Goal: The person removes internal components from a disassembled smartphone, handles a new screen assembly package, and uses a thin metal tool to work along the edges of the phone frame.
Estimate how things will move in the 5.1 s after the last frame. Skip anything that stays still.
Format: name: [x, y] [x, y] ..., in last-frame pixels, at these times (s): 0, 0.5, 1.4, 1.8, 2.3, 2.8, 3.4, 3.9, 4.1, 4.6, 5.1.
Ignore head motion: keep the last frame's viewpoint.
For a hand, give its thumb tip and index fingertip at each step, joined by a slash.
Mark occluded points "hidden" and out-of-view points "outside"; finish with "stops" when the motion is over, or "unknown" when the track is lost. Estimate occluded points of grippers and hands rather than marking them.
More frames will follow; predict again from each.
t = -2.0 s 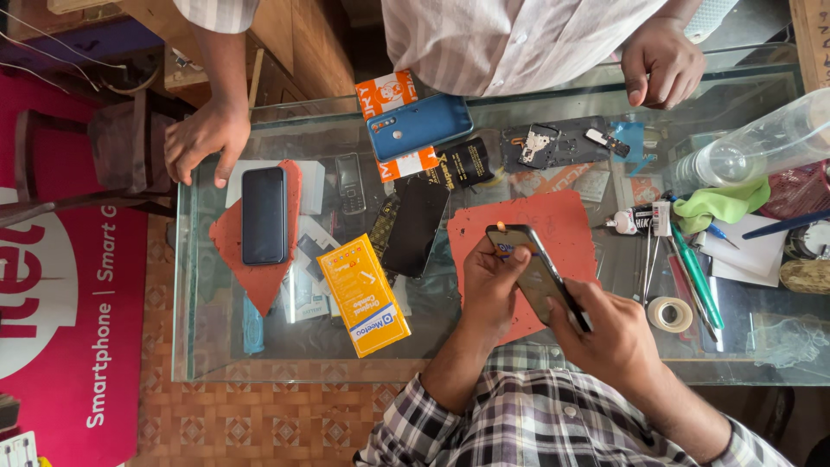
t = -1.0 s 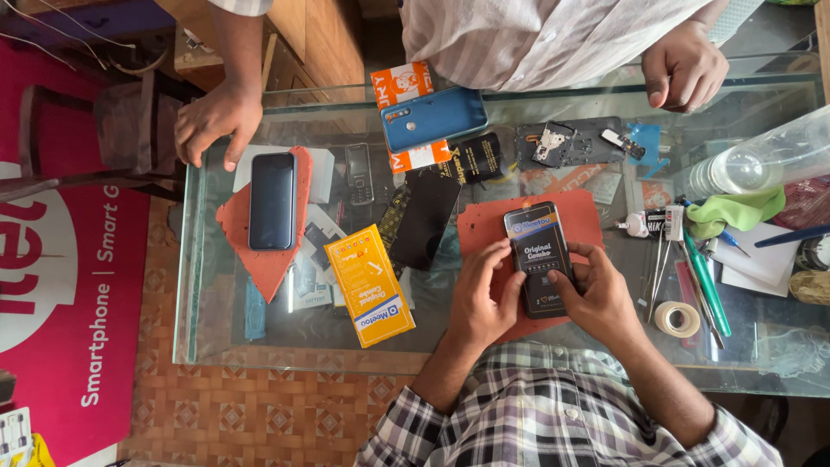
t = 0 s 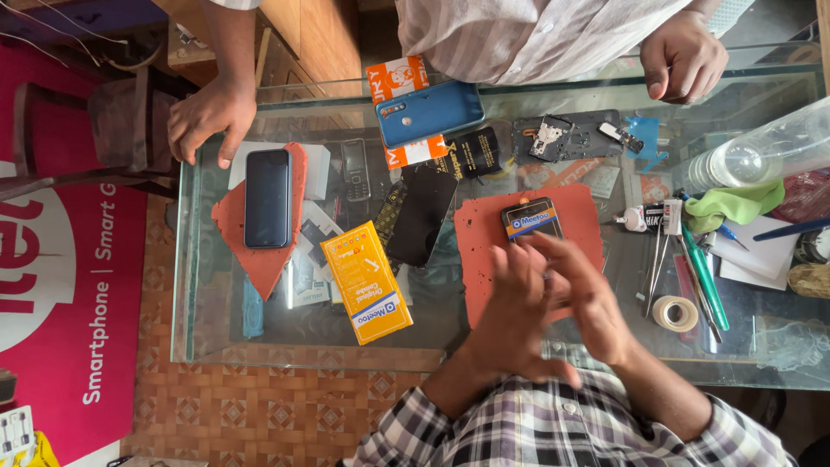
smartphone frame with new screen: [536, 233] [536, 233] [536, 233] [536, 233] [538, 257] [542, 256] [547, 257] [543, 255] [544, 255] stops
left hand: [570, 387]/[540, 271] [531, 339]/[482, 241] [453, 305]/[439, 220] [497, 288]/[512, 247] [468, 254]/[452, 234] [520, 273]/[519, 259] [515, 278]/[513, 264] [484, 221]/[525, 217] [487, 217]/[535, 216] [502, 216]/[545, 218] [503, 216]/[538, 218]
right hand: [558, 310]/[540, 256] [556, 386]/[512, 255] [521, 414]/[493, 277] [552, 257]/[567, 218] [519, 291]/[571, 247] [532, 287]/[571, 240] [556, 263]/[554, 247] [558, 263]/[546, 247] [559, 264]/[547, 248] [564, 259]/[550, 248] [582, 225]/[574, 244]

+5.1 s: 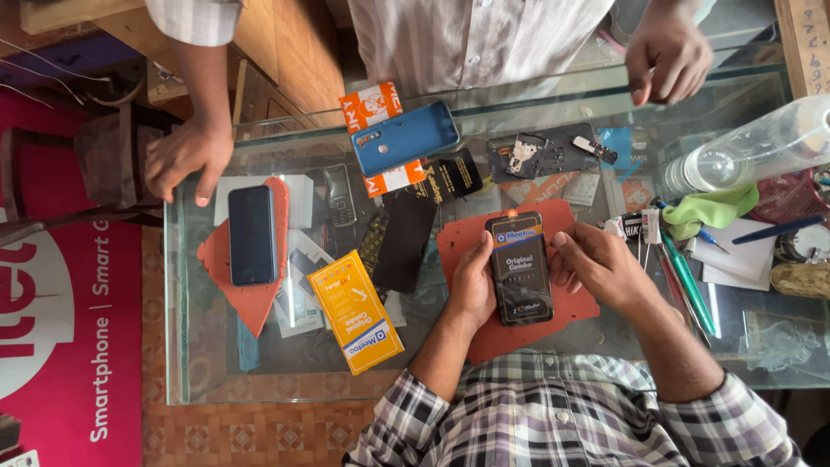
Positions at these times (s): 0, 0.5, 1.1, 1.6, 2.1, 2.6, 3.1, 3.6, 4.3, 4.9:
left hand: [482, 231]/[518, 230] [483, 232]/[519, 231] [482, 231]/[520, 230] [483, 230]/[519, 229] [476, 230]/[518, 228] [473, 228]/[517, 226] [480, 232]/[514, 229] [482, 242]/[515, 238] [486, 254]/[518, 237] [510, 243]/[524, 237]
right hand: [560, 235]/[555, 253] [552, 250]/[548, 250] stops

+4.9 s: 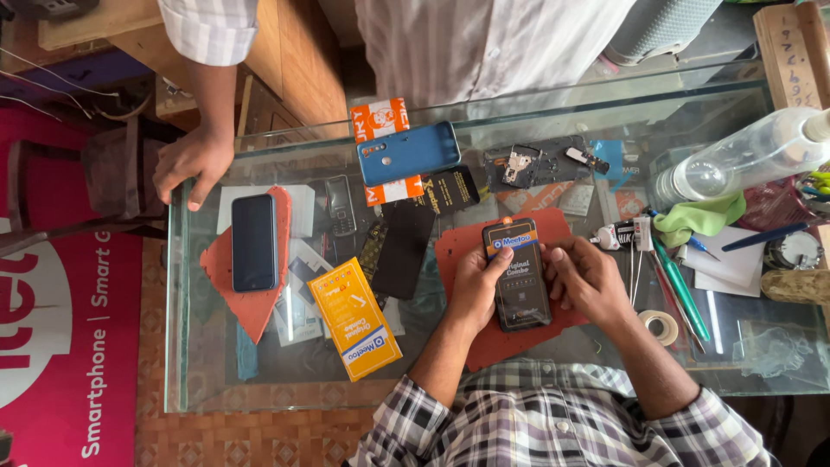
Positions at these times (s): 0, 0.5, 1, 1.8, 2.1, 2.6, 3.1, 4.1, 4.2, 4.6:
smartphone frame with new screen: [517, 274] [517, 275] [511, 282] [487, 276] [503, 278] [521, 280] [516, 283] [510, 287] [510, 287] [491, 290]
left hand: [510, 248]/[523, 242] [500, 246]/[518, 236] [514, 256]/[512, 251] [484, 248]/[478, 244] [500, 249]/[495, 243] [488, 264]/[505, 251] [501, 273]/[502, 262] [495, 275]/[496, 261] [489, 273]/[492, 256] [495, 275]/[493, 252]
right hand: [557, 252]/[549, 248] [545, 287]/[541, 270] [531, 312]/[540, 295] [605, 281]/[621, 264] [557, 311]/[564, 288] [547, 305]/[551, 291] [545, 301]/[541, 299] [538, 313]/[531, 302] [535, 312]/[526, 303] [547, 278]/[546, 274]

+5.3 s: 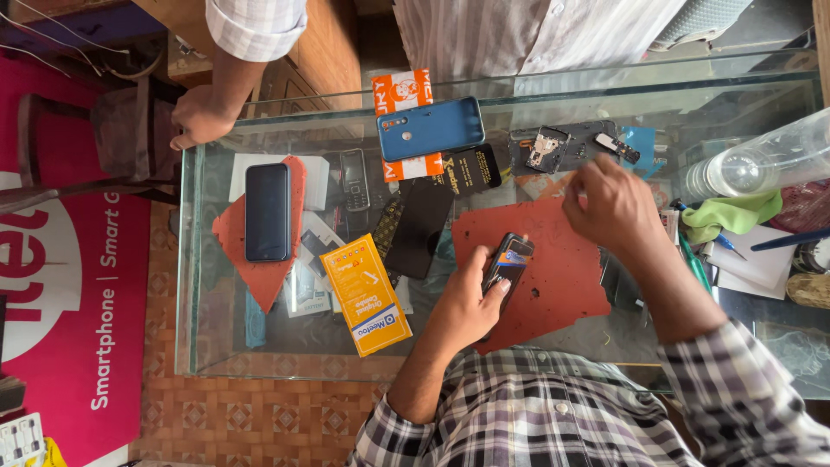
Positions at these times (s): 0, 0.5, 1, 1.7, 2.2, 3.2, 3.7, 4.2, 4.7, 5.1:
smartphone frame with new screen: [503, 270] [523, 269] [499, 274] [516, 269] stops
yellow Meetoo screen package: [366, 294] [366, 294] [366, 294] [366, 294] [361, 278] [340, 269] [324, 259] [350, 256] [363, 282] [462, 288]
left hand: [508, 280]/[499, 256] [511, 293]/[516, 262] [513, 294]/[518, 268] [530, 307]/[526, 274] [386, 269]/[332, 263] [351, 236]/[314, 228] [275, 248]/[305, 236] [300, 245]/[322, 237] [346, 293]/[293, 261] [502, 332]/[421, 274]
right hand: [572, 191]/[579, 191] [573, 252]/[565, 236] [548, 293]/[546, 280] [577, 297]/[574, 271] [523, 321]/[525, 266] [525, 321]/[530, 267] [525, 320]/[532, 267] [527, 322]/[533, 267] [540, 325]/[547, 270] [542, 263]/[511, 256]

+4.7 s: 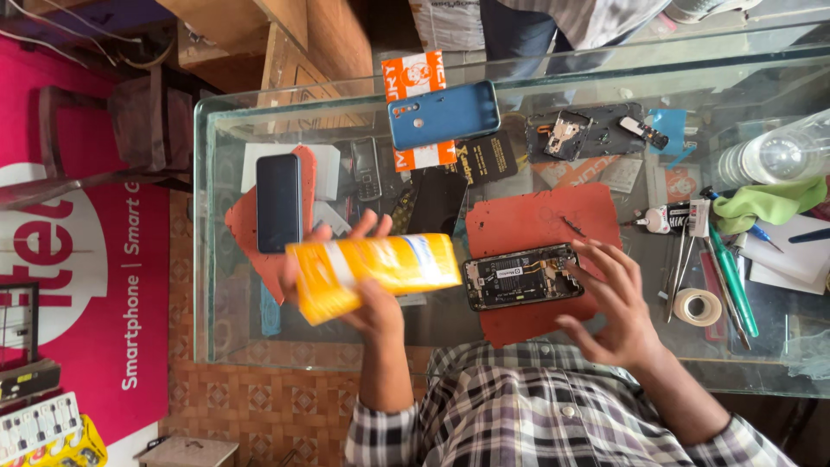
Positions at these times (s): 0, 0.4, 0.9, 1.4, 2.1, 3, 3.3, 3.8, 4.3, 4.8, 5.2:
yellow Meetoo screen package: [373, 272] [475, 279] [355, 246] [379, 245] stops
small clear zip bag: hidden hidden [550, 248] [564, 292] [567, 275] [550, 305] [545, 343] [548, 329] [560, 292] [560, 294] [552, 282]
left hand: [356, 283]/[303, 249] [517, 326]/[433, 267] [393, 231]/[332, 195] [560, 303]/[546, 253] [518, 254]/[532, 257] [531, 281]/[530, 278] [554, 304]/[552, 299] [561, 298]/[558, 283] [563, 313]/[563, 255] [563, 312]/[555, 271] [549, 301]/[544, 256]
right hand: [557, 316]/[566, 260] [561, 252]/[529, 243] [575, 257]/[575, 228] [581, 262]/[580, 239] [621, 264]/[593, 254] [575, 307]/[572, 295] [566, 310]/[566, 310] [563, 301]/[593, 312] [566, 299]/[585, 264] [567, 296]/[571, 283] [559, 304]/[561, 281]

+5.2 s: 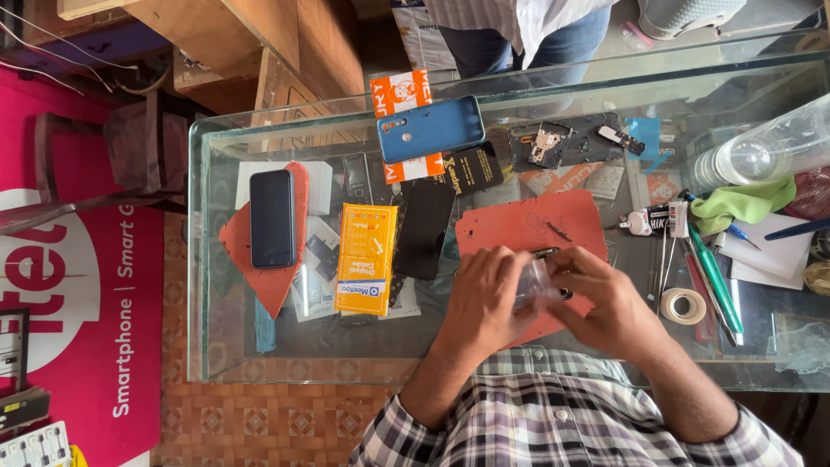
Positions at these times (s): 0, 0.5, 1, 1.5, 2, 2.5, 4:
small clear zip bag: [536, 285] [528, 248] [486, 252] [469, 253] [503, 279] [507, 326] [402, 290]
left hand: [534, 304]/[526, 260] [529, 313]/[459, 218] [508, 253]/[478, 219] [476, 248]/[445, 217] [471, 283]/[475, 248] [513, 309]/[507, 307] [491, 326]/[482, 271]
right hand: [543, 306]/[544, 284] [569, 245]/[555, 251] [551, 235]/[525, 233] [540, 255]/[529, 245] [542, 282]/[538, 284] [533, 328]/[534, 318] [548, 222]/[546, 213]

